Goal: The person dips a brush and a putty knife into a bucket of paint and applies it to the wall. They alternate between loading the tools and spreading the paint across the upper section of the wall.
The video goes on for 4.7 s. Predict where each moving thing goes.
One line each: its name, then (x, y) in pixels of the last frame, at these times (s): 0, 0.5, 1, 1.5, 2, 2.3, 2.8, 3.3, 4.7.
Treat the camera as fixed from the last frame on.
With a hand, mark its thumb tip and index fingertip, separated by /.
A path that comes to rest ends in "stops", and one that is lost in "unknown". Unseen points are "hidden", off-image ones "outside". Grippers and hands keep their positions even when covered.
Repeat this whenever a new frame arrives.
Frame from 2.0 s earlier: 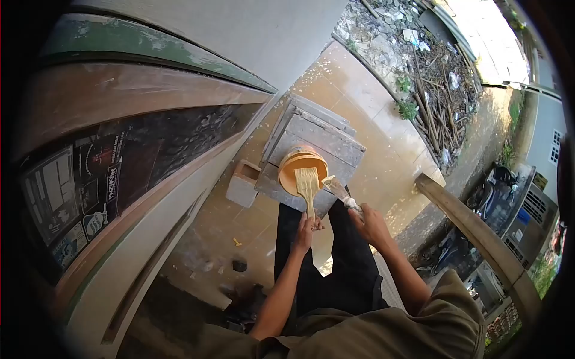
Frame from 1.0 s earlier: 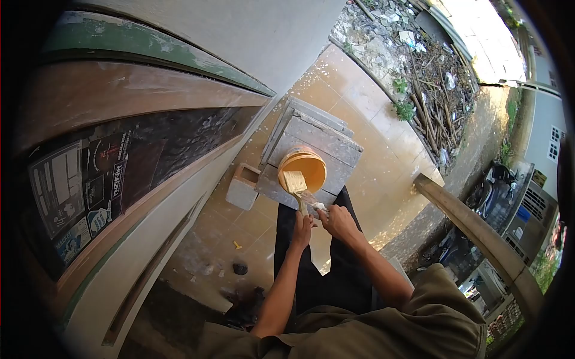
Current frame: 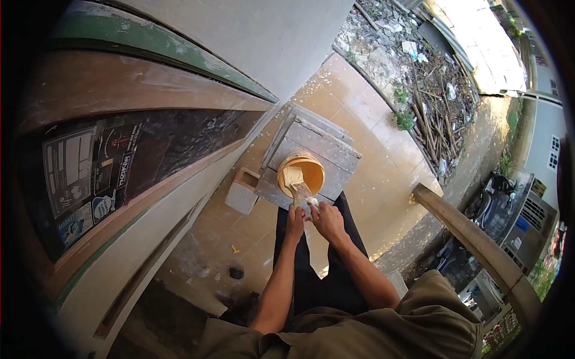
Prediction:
wide paint-covered brush: (294, 184) (300, 189) (301, 191) (306, 193) (297, 191) (298, 191) (298, 188) (302, 189) (292, 187)
metal putty knife: (307, 197) (312, 185) (306, 186) (312, 184) (323, 197) (319, 194) (314, 196) (320, 183) (304, 200)
right hand: (312, 207)/(321, 212) (317, 193)/(326, 198) (309, 195)/(319, 202) (317, 189)/(329, 197) (329, 206)/(336, 206) (328, 204)/(335, 202) (322, 208)/(329, 208) (327, 193)/(332, 197) (309, 210)/(317, 213)

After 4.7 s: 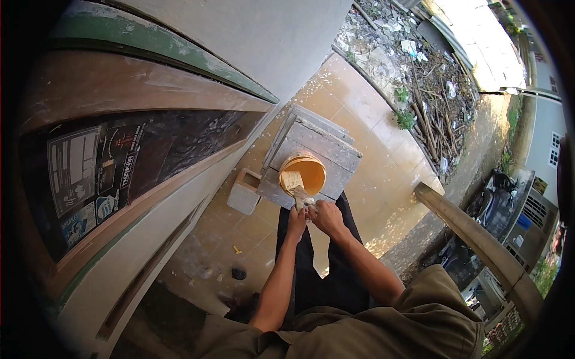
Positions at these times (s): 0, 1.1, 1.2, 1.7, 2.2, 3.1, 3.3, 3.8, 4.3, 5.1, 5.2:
metal putty knife: (305, 199) (310, 197) (307, 199) (305, 197) (302, 186) (318, 193) (318, 194) (314, 194) (317, 182) (328, 190) (332, 189)
left hand: (304, 208)/(305, 206) (303, 213)/(304, 212) (305, 212)/(305, 211) (305, 209)/(305, 207) (303, 215)/(302, 211) (302, 216)/(303, 216) (304, 215)/(305, 216) (303, 219)/(304, 218) (297, 223)/(298, 222) stops
right hand: (311, 208)/(319, 212) (315, 204)/(325, 209) (313, 206)/(323, 210) (310, 209)/(318, 212) (306, 193)/(313, 197) (323, 201)/(331, 207) (323, 200)/(330, 207) (321, 200)/(329, 207) (319, 189)/(329, 191) (341, 192)/(342, 204) (345, 189)/(341, 202)

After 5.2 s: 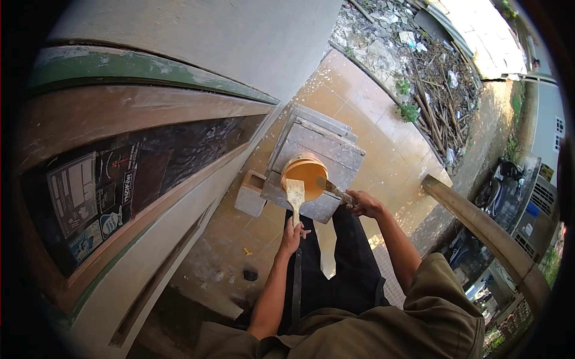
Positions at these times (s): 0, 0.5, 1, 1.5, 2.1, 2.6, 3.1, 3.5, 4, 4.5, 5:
wide paint-covered brush: (296, 198) (300, 197) (304, 189) (307, 184) (306, 178) (310, 184) (323, 199) (318, 200) (322, 197) outside hidden
metal putty knife: (335, 190) (344, 164) (328, 151) stops
left hand: (299, 223)/(301, 223) (305, 221)/(308, 221) (311, 211)/(316, 209) (315, 204)/(313, 204) (307, 214)/(298, 208) (292, 228)/(286, 221) (252, 251)/(246, 236) (241, 259)/(232, 242) unknown
right hand: (347, 191)/(344, 204) (352, 176)/(360, 171) (343, 164)/(349, 153) (309, 198)/(316, 207) (306, 183)/(308, 184) (313, 194)/(317, 196) (331, 208)/(331, 215) (326, 211)/(332, 212) (329, 212)/(333, 210) (445, 354)/(418, 320) unknown

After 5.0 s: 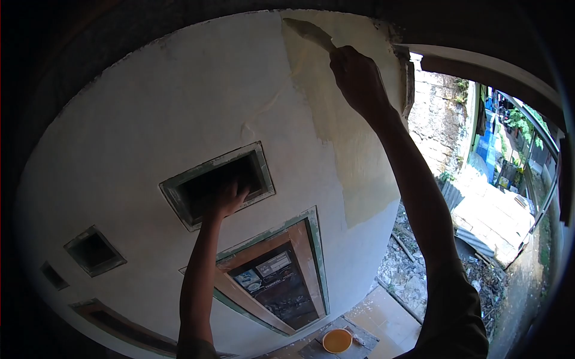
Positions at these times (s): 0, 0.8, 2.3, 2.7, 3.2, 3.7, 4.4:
wide paint-covered brush: (319, 38) (302, 41) (304, 39) (312, 55) (313, 90) (309, 59) (319, 78)
right hand: (335, 56)/(341, 64) (310, 59)/(319, 64) (315, 55)/(319, 60) (326, 78)/(330, 80) (328, 114)/(331, 113) (319, 79)/(327, 80) (335, 102)/(322, 107)

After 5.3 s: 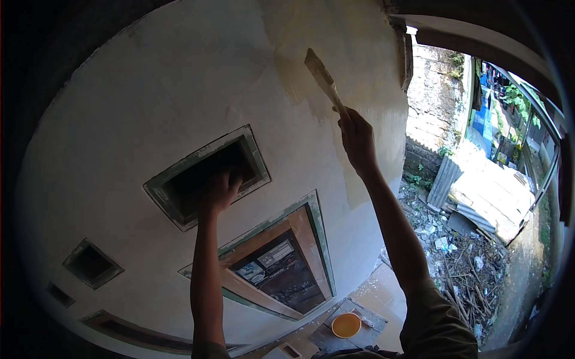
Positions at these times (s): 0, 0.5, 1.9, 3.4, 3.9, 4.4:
wide paint-covered brush: (326, 83) (323, 133) (303, 41) (329, 124) (314, 121) (325, 133)
right hand: (344, 113)/(336, 113) (337, 162)/(341, 151) (317, 70)/(323, 80) (349, 148)/(336, 163) (331, 144)/(327, 158) (343, 154)/(338, 169)

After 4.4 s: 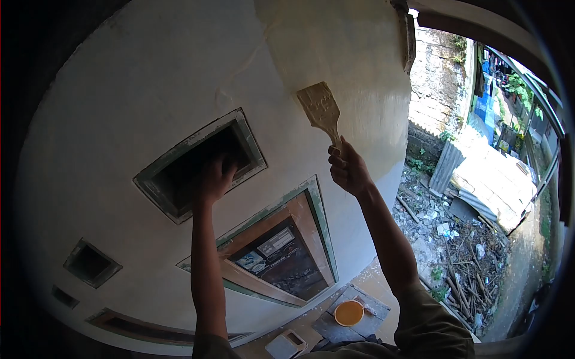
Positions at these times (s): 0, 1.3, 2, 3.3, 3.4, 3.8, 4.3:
wide paint-covered brush: (324, 115) (357, 213) (353, 306) (353, 314) stops
left hand: (234, 164)/(225, 155) (231, 181)/(230, 173) (335, 319)/(332, 316) stops
right hand: (344, 137)/(339, 153) (372, 225)/(368, 239) (353, 309)/(356, 313) (355, 319)/(361, 323) (356, 320)/(362, 324) (357, 320)/(362, 326) (358, 321)/(362, 330)

